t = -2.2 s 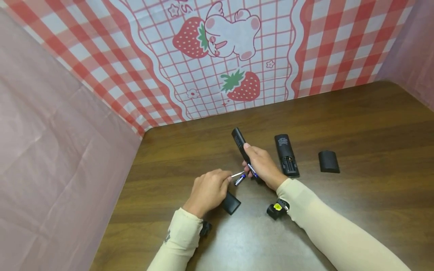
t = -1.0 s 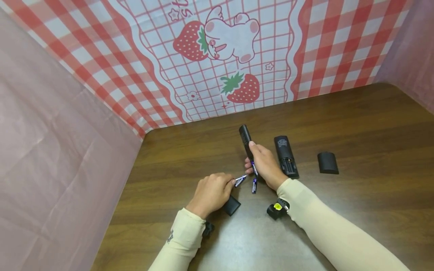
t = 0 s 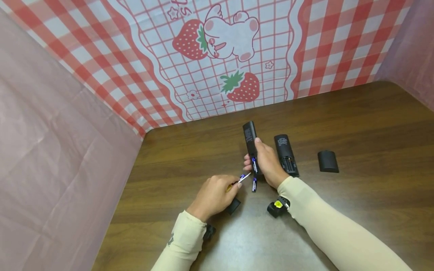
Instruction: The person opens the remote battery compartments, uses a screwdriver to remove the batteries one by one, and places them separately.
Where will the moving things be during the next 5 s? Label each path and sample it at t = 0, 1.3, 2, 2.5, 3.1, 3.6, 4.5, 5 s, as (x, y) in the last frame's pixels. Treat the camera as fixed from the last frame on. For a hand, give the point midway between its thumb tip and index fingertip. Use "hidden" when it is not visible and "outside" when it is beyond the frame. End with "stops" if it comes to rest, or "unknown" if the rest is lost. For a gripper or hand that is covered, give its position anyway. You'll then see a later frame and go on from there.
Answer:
yellow-handled screwdriver: (237, 183) (239, 186) (240, 186) (242, 184) (245, 181) (246, 180) (245, 182) (243, 182)

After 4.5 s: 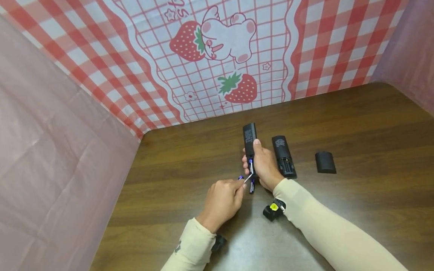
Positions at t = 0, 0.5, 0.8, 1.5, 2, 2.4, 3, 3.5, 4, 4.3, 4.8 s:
yellow-handled screwdriver: (243, 183) (241, 183) (241, 183) (242, 179) (243, 181) (242, 181) (235, 183) (231, 182) (227, 180) (225, 181) (217, 180)
blue and silver battery: (251, 166) (249, 169) (248, 171) (244, 171) (257, 199) stops
left hand: (247, 188) (245, 187) (245, 186) (244, 188) (246, 186) (245, 187) (242, 184) (240, 180) (236, 178) (235, 177) (227, 176)

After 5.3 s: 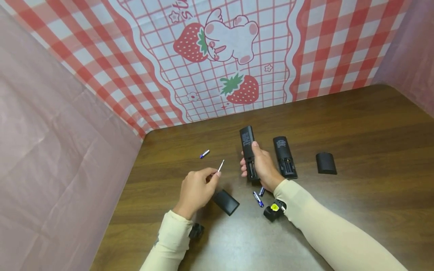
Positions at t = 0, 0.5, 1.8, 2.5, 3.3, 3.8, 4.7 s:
yellow-handled screwdriver: (215, 177) (208, 183) (189, 181) (191, 174) stops
left hand: (224, 173) (217, 172) (197, 168) (198, 163) stops

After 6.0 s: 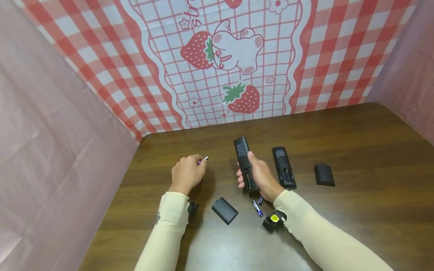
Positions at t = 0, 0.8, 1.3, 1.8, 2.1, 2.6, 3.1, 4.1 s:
black remote control: (245, 164) (244, 165) (239, 160) (233, 163) (231, 164) (229, 165) (228, 167) (231, 168)
left hand: (209, 158) (213, 158) (210, 157) (210, 157) (211, 157) (216, 158) (217, 160) (222, 162)
right hand: (247, 157) (245, 155) (241, 151) (236, 156) (234, 158) (233, 159) (232, 160) (245, 158)

